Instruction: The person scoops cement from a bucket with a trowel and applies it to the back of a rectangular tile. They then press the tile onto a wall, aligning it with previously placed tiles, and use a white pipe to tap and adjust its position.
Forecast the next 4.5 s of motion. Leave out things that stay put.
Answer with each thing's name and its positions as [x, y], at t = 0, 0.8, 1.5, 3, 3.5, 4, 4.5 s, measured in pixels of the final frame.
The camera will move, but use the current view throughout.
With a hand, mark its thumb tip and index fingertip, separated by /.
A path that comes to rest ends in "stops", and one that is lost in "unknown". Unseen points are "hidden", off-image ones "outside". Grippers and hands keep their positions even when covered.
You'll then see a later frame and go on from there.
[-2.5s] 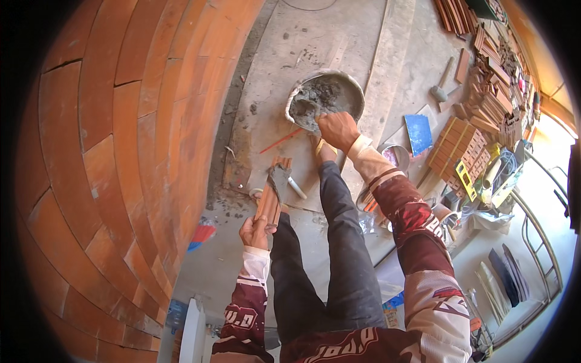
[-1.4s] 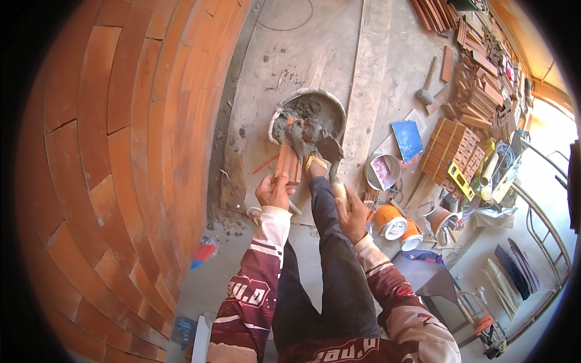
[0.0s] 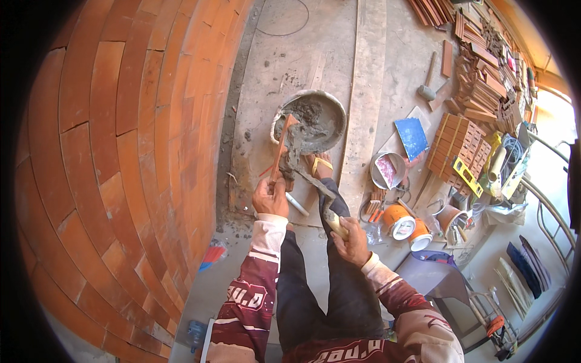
rectangular terracotta tile: [285, 151] [295, 177] [293, 175] [300, 152] [282, 157] [284, 156] [281, 177]
trowel with wooden handle: [325, 196] [335, 186] [335, 174] [325, 194] [334, 183] [327, 196] [341, 158]
left hand: [279, 179]/[277, 179] [274, 204]/[278, 198] [275, 203]/[276, 200] [280, 179]/[284, 176] [269, 184]/[271, 182] [273, 187]/[276, 184] [263, 211]/[265, 205]
right hand: [334, 234]/[342, 219] [350, 217]/[350, 207] [345, 200]/[349, 190] [353, 206]/[344, 213] [342, 217]/[346, 208] [336, 225]/[342, 214] [345, 195]/[354, 179]

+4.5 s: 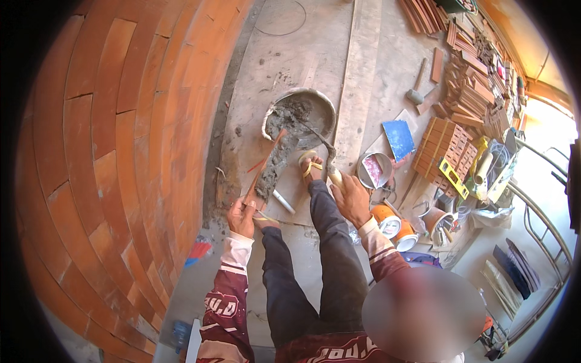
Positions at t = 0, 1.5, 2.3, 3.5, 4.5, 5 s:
rectangular terracotta tile: [270, 169] [267, 171] [264, 162] [265, 169] [212, 239] outside
trowel with wooden handle: [330, 152] [311, 184] [311, 203] [306, 200] hidden hidden
left hand: [252, 202]/[253, 197] [255, 194]/[259, 189] [249, 189]/[253, 186] [253, 192]/[250, 187] [203, 288]/[211, 291] outside/[183, 354]
right hand: [333, 188]/[342, 174] [319, 214]/[321, 209] [325, 234]/[321, 227] [337, 209]/[329, 222] [252, 226]/[209, 186] outside

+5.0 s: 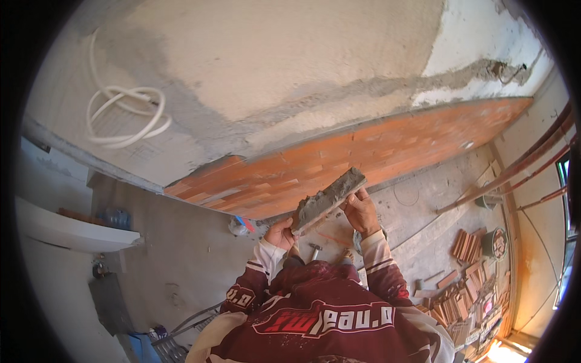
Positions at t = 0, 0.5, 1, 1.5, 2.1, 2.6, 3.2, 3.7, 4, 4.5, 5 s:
rectangular terracotta tile: [329, 201] [297, 184] [295, 186] [299, 207] [336, 219] [347, 233] [362, 235] [354, 232] [359, 233] [361, 230] [362, 227]
trowel with wooden handle: hidden hidden hidden hidden hidden [373, 257] [371, 262] [360, 285] [372, 264] [373, 254] [361, 254]
left hand: [289, 220]/[295, 211] [255, 192]/[258, 196] [255, 192]/[258, 196] [260, 217]/[265, 214] [308, 233]/[312, 229] [331, 234]/[331, 234] [349, 237]/[348, 237] [341, 233]/[341, 233] [345, 234]/[345, 234] [347, 233]/[347, 231] [350, 230]/[349, 230]
right hand: [350, 195]/[347, 180] [321, 181]/[321, 177] [319, 187]/[321, 187] [327, 206]/[325, 201] [374, 239]/[374, 235] [369, 259]/[374, 263] [359, 269]/[365, 271] [356, 295]/[361, 292] [366, 273]/[371, 273] [361, 263]/[361, 266] [351, 263]/[351, 264]

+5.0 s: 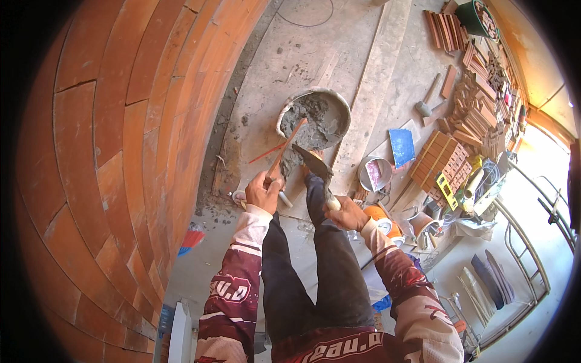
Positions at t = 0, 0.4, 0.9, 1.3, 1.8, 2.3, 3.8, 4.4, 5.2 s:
rectangular terracotta tile: [288, 151] [284, 153] [284, 153] [281, 158] [287, 176] outside outside outside outside
trowel with wooden handle: [326, 178] [322, 185] [322, 196] [342, 155] [316, 165] stops
left hand: [277, 180]/[275, 177] [278, 180]/[275, 180] [271, 176]/[271, 173] [264, 183]/[267, 176] [256, 225]/[262, 206] outside outside outside outside
right hand: [327, 216]/[327, 212] [327, 222]/[328, 217] [338, 230]/[337, 226] [337, 183]/[338, 185] [308, 177]/[309, 154] outside/[200, 360] outside outside outside

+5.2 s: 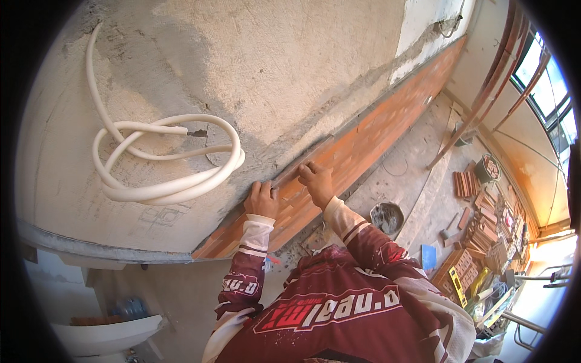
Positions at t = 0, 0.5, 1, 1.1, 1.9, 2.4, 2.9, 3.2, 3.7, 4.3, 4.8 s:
rectangular terracotta tile: [300, 162] [300, 161] [299, 159] [296, 160] [287, 161] [211, 138] [222, 138] [228, 139] [287, 153] [296, 151] [293, 152]
hammer with white pipe handle: [347, 253] [347, 253] [347, 253] [347, 253] [347, 253] [347, 253] [344, 250] [352, 249] [373, 198] [361, 170] [357, 161]
left hand: [276, 189]/[271, 183] [275, 187]/[270, 180] [272, 186]/[267, 178] [271, 186]/[266, 178] [262, 188]/[258, 181] [211, 182]/[205, 179] [238, 169]/[228, 182] [228, 181]/[227, 179] [259, 180]/[257, 173] [271, 175]/[268, 173] [267, 175]/[264, 171]
right hand: [301, 165]/[300, 169] [295, 178]/[310, 162] [289, 178]/[307, 159] [295, 175]/[311, 157] [364, 255]/[367, 255] [345, 259]/[345, 260] [340, 251]/[340, 249] [349, 252]/[349, 250] [390, 205]/[389, 207] [381, 188]/[379, 190] [371, 181]/[371, 181]

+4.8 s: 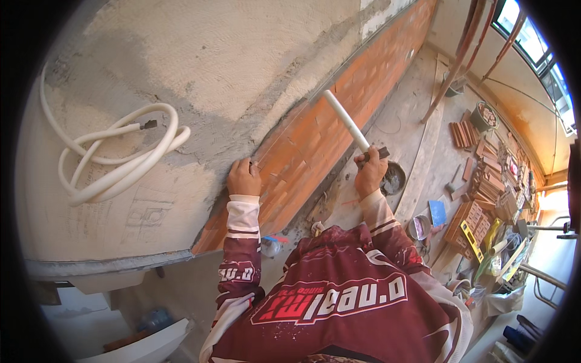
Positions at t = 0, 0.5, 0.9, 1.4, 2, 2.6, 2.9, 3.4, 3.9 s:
hammer with white pipe handle: [351, 127] [345, 132] [331, 151] [327, 155] [323, 159] [327, 162] [325, 164] [325, 162] [321, 167]
right hand: [372, 147]/[372, 148] [372, 147]/[371, 150] [362, 163]/[362, 166] [361, 167]/[359, 169] [358, 169]/[357, 172] [360, 171]/[358, 173] [360, 175]/[359, 176] [358, 175]/[358, 176] [354, 178]/[353, 178]

